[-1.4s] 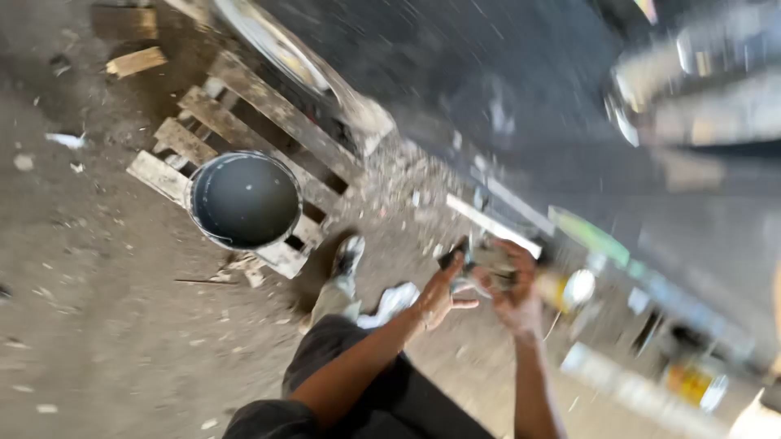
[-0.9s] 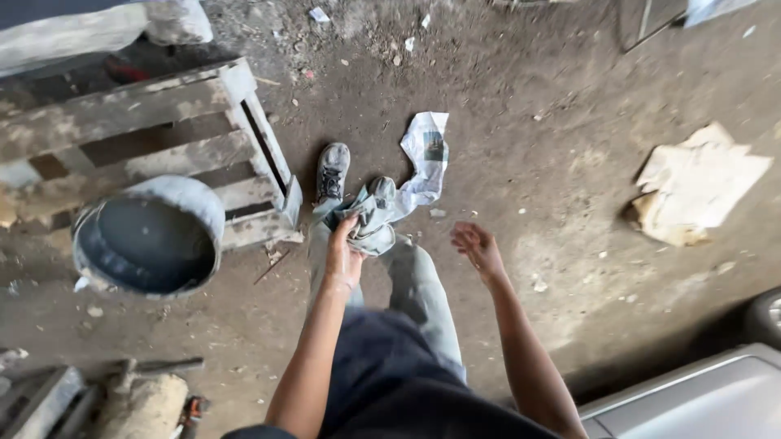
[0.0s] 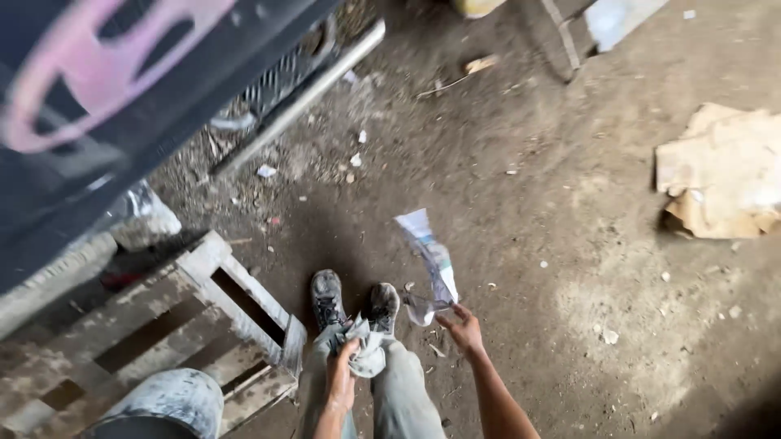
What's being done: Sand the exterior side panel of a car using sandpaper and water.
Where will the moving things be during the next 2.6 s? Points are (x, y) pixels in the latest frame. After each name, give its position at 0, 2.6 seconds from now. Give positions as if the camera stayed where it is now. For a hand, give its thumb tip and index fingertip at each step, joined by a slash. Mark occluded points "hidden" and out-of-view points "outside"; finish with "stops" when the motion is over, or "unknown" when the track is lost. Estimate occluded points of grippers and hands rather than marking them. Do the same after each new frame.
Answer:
crumpled light grey rag: (362, 348) outside
white printed paper scrap: (432, 266) outside
left hand: (355, 341)/(363, 337) outside/(721, 204)
right hand: (437, 316)/(454, 302) outside

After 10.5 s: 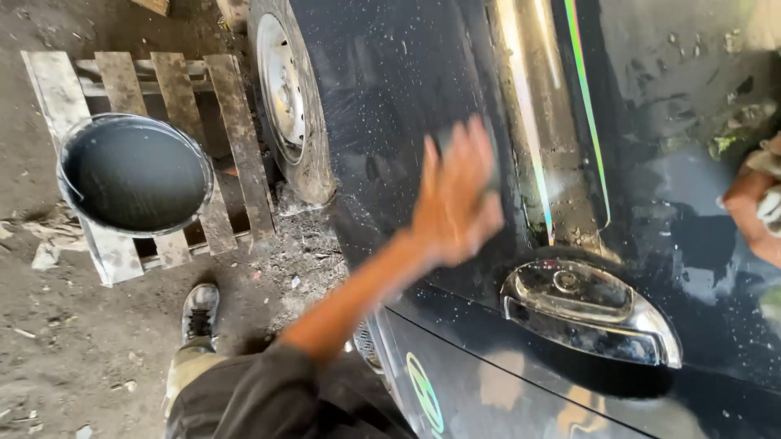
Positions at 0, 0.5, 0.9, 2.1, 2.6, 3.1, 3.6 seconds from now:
crumpled light grey rag: hidden outside outside hidden hidden outside (778, 173)
dark green sandpaper piece: (470, 165) (463, 27) (476, 192) (475, 236) (475, 224) (459, 63) (442, 38)
left hand: (497, 182)/(478, 113) (495, 72)/(476, 9) (506, 222)/(487, 157) (492, 272)/(505, 233) (501, 246)/(502, 197) (490, 108)/(486, 55) (478, 80)/(466, 21)

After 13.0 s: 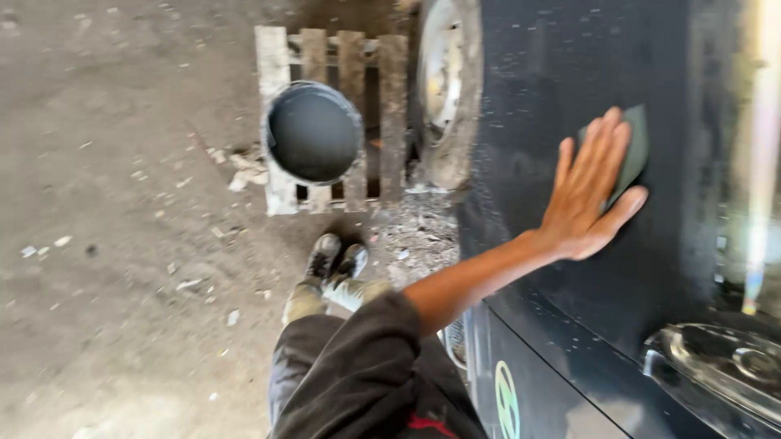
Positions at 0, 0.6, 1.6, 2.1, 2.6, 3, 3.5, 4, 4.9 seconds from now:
crumpled light grey rag: hidden (687, 219) (349, 110) (263, 83) outside outside outside outside outside
dark green sandpaper piece: (620, 152) (434, 176) (315, 65) (312, 96) (310, 116) (578, 151) (615, 109) (605, 140) (592, 180)
left hand: (643, 205)/(618, 140) (435, 175)/(451, 141) (296, 87)/(318, 70) (264, 78)/(278, 86) outside outside outside outside outside

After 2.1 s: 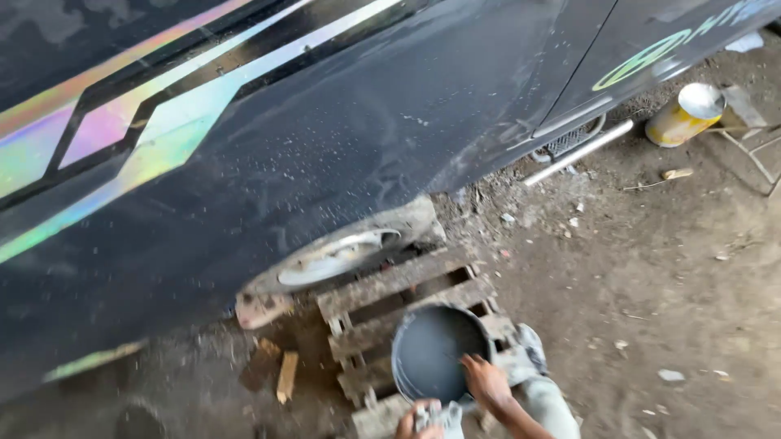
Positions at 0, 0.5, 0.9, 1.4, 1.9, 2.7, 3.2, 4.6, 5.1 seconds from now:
crumpled light grey rag: (439, 422) (343, 375) outside (15, 131) (21, 124) (34, 121) (15, 125) (9, 117) (20, 109)
dark green sandpaper piece: (444, 372) (435, 359) (515, 112) (458, 83) (470, 79) (486, 73) hidden (413, 88) outside
left hand: (436, 422)/(433, 405) (344, 407)/(342, 373) (52, 164)/outside (55, 145)/outside (73, 132)/outside (81, 131)/(5, 107) (72, 138)/outside (68, 135)/outside (70, 116)/outside
right hand: (464, 368)/(461, 359) (434, 367)/(440, 349) (511, 109)/(552, 79) (466, 67)/(515, 53) (509, 40)/(553, 25) (493, 93)/(538, 39) (387, 83)/(431, 46) (395, 96)/(439, 62) outside

